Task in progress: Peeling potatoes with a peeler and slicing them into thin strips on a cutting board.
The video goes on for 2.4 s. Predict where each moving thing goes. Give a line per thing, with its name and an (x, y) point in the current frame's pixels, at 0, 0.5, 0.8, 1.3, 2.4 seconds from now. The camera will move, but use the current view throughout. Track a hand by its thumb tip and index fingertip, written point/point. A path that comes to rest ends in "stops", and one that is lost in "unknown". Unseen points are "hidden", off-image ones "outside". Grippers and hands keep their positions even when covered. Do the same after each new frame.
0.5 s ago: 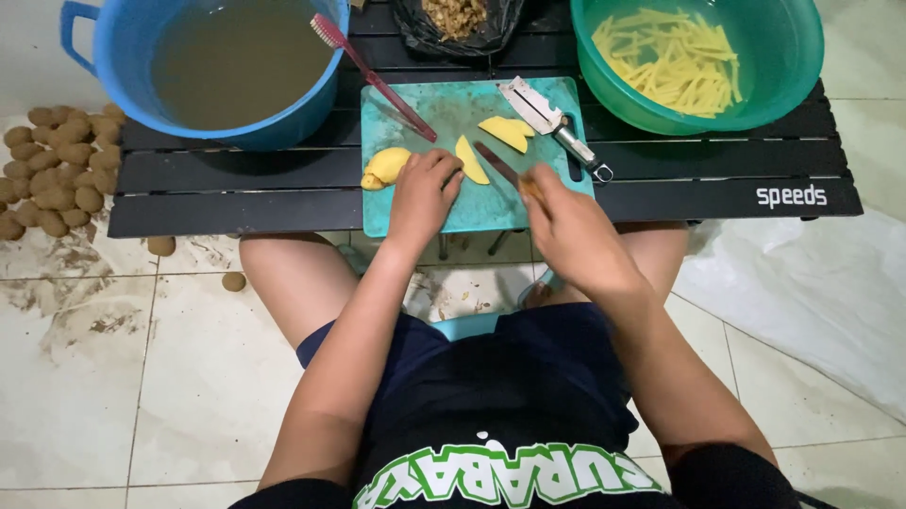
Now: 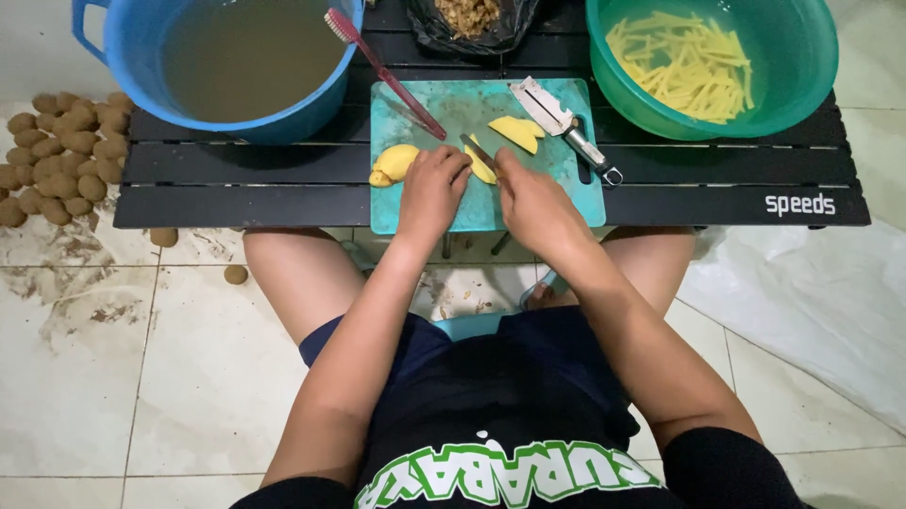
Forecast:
small knife with orange handle: (494, 167) (514, 209) (532, 224) (501, 176) (525, 195)
left hand: (470, 171)/(470, 166) (471, 169)/(470, 165) (466, 168)/(466, 164) (467, 170)/(467, 166) (476, 157)/(470, 141)
right hand: (506, 184)/(497, 175) (528, 235)/(519, 217) (549, 249)/(541, 232) (512, 201)/(502, 181) (548, 204)/(538, 185)

